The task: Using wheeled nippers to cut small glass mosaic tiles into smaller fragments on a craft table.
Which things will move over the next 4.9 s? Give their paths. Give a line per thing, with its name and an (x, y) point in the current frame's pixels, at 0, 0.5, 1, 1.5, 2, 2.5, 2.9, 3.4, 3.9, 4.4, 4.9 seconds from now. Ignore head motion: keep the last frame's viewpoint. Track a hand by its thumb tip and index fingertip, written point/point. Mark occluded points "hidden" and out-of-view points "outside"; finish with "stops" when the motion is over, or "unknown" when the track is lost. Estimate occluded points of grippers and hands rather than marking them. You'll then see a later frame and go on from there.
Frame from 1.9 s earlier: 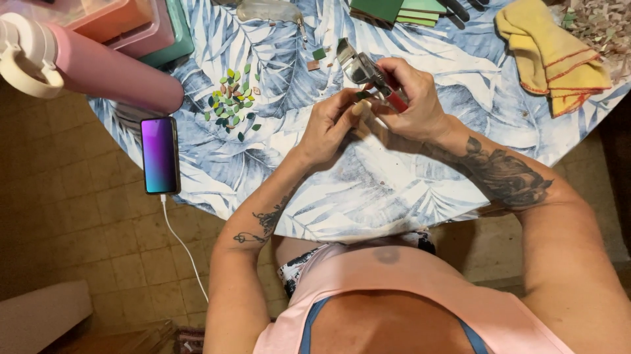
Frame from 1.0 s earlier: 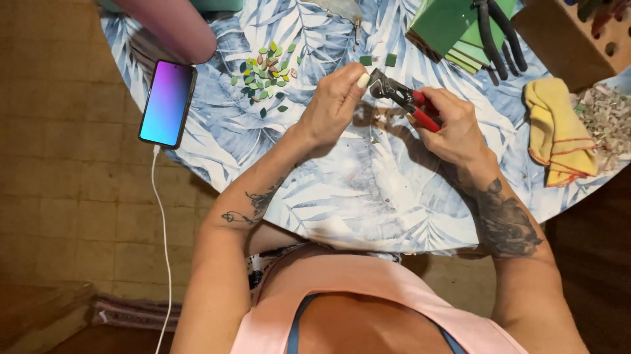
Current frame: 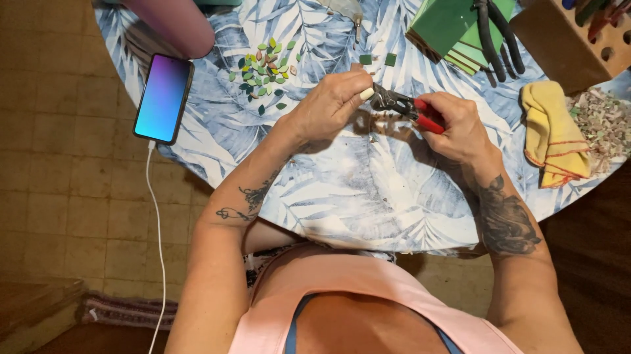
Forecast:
red-handled wheeled nippers: (407, 108) (405, 108) (407, 109) (414, 94) (415, 93) (455, 96) (428, 107) (436, 94) (457, 82) (454, 82) (414, 88)
small green glass tile: (375, 87) (374, 86) (374, 85) (374, 84) (375, 87) (399, 106) (411, 116) hidden hidden hidden hidden
left hand: (362, 92)/(372, 97) (362, 95)/(369, 100) (365, 93)/(375, 99) (366, 88)/(368, 99) (368, 106)/(371, 101) (380, 128)/(400, 109) (403, 129)/(414, 122) (314, 79)/(310, 85) (273, 74)/(274, 71) (362, 66)/(356, 65) (356, 74)/(372, 57)
right hand: (418, 122)/(417, 105) (418, 127)/(414, 102) (419, 126)/(416, 111) (424, 118)/(422, 98) (423, 119)/(423, 99) (406, 116)/(434, 92) (410, 125)/(430, 100) (415, 108)/(423, 100) (426, 100)/(439, 88) (426, 101)/(435, 88) (426, 112)/(431, 90)

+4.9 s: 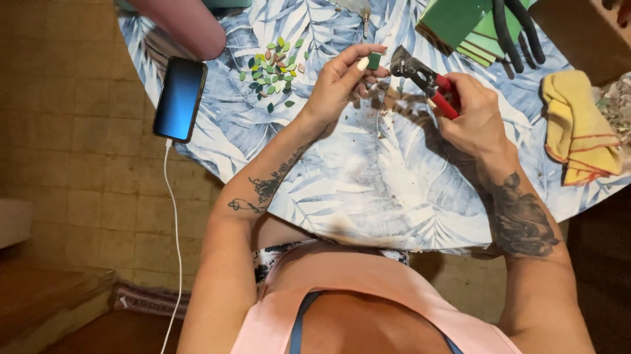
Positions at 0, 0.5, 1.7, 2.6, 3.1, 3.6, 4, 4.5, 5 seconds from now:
red-handled wheeled nippers: (425, 81) (414, 90) (413, 96) (414, 100) (413, 101) stops
green glass tile with brownish back: (374, 61) (375, 69) (378, 77) (379, 80) (380, 81) (376, 79) (376, 79) (376, 80) (375, 85)
left hand: (364, 68)/(380, 50) (367, 65)/(375, 61) (372, 75)/(371, 72) (364, 80)/(367, 85) (371, 82)/(375, 90) (367, 79)/(366, 91) (369, 78)/(368, 92) (369, 80)/(368, 93) (367, 85)/(368, 92)
right hand: (437, 104)/(442, 82) (431, 112)/(430, 92) (424, 118)/(424, 89) (432, 122)/(423, 97) (429, 116)/(430, 104) (425, 124)/(423, 94) (423, 124)/(422, 92) (424, 121)/(423, 95) (422, 125)/(420, 97)

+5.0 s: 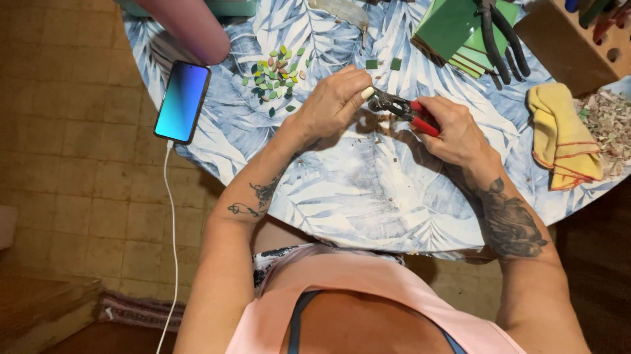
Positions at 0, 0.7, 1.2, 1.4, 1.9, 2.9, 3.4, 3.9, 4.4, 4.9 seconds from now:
green glass tile with brownish back: (373, 92) (377, 90) (373, 93) (373, 100) (377, 93) (375, 93) (370, 92) (368, 99) (362, 103) (367, 109)
left hand: (366, 91)/(366, 98) (370, 91)/(370, 101) (365, 94)/(365, 102) (364, 99)/(364, 105) (368, 95)/(368, 102) (368, 93)/(367, 100) (360, 88)/(360, 96) (362, 91)/(355, 99) (363, 91)/(351, 101) (361, 98)/(356, 101)
right hand: (417, 130)/(415, 104) (424, 125)/(423, 110) (420, 129)/(419, 100) (419, 132)/(418, 102) (422, 126)/(420, 102) (438, 126)/(433, 118) (426, 124)/(426, 98) (422, 136)/(414, 107) (415, 135)/(411, 108) (414, 138)/(408, 106)

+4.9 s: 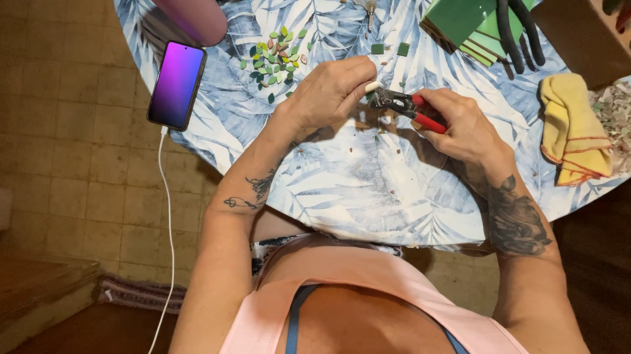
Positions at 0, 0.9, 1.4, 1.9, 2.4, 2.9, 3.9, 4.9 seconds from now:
green glass tile with brownish back: (372, 95) (371, 91) (378, 84) (381, 81) (377, 76) (376, 82) (381, 74) (377, 84)
left hand: (366, 83)/(361, 86) (370, 80)/(361, 88) (368, 82)/(368, 89) (370, 84)/(372, 88) (370, 78)/(368, 87) (362, 87)/(360, 91) (376, 78)/(379, 83) (367, 85)/(373, 89)
right hand: (420, 127)/(416, 93) (424, 127)/(416, 100) (424, 122)/(422, 92) (430, 117)/(422, 98) (433, 121)/(423, 90) (422, 121)/(419, 90) (427, 123)/(423, 92) (424, 127)/(421, 91)

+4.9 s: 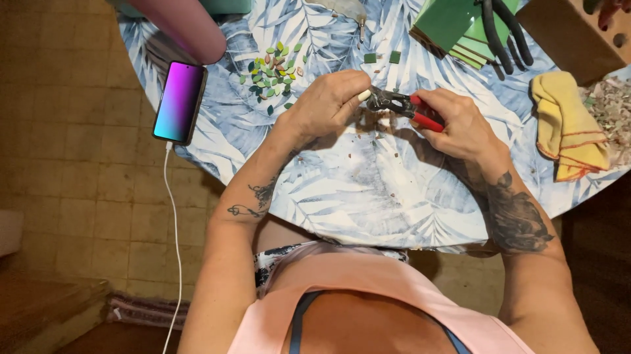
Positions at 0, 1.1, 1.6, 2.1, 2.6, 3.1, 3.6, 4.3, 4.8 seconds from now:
left hand: (361, 93)/(367, 96) (368, 83)/(366, 94) (367, 86)/(367, 97) (364, 83)/(368, 92) (366, 85)/(367, 97) (365, 88)/(368, 98) (360, 80)/(364, 97) stops

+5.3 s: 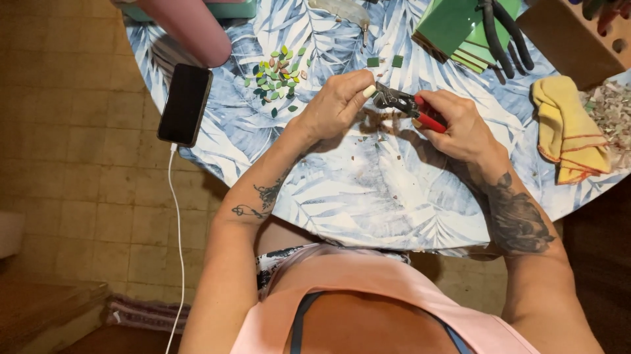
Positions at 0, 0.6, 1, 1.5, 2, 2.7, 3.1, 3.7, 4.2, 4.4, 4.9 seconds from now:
red-handled wheeled nippers: (409, 105) (426, 88) (431, 85) (430, 82) (433, 82) (427, 84) (443, 88) (404, 102) (408, 97) stops
green glass tile with brownish back: (376, 88) (363, 63) hidden hidden hidden hidden hidden hidden hidden hidden hidden
small green glass tile: (373, 62) (373, 62) (373, 62) (373, 62) (373, 62) (381, 64) (375, 71) (373, 71) (374, 75) (376, 76) (375, 80)
left hand: (366, 88)/(369, 99) (351, 69)/(367, 76) (327, 64)/(338, 60) (284, 55)/(280, 57) (302, 48)/(293, 50) (379, 69)/(384, 60) (374, 77)/(376, 58) (368, 72)/(370, 58) (371, 70)/(372, 59) (375, 73)/(374, 62) (368, 81)/(370, 88)
right hand: (421, 127)/(416, 97) (429, 116)/(434, 82) (426, 107)/(429, 84) (426, 105)/(426, 85) (430, 107)/(429, 91) (427, 111)/(432, 82) (426, 108)/(422, 98) (414, 119)/(419, 99) (420, 120)/(421, 95) stops

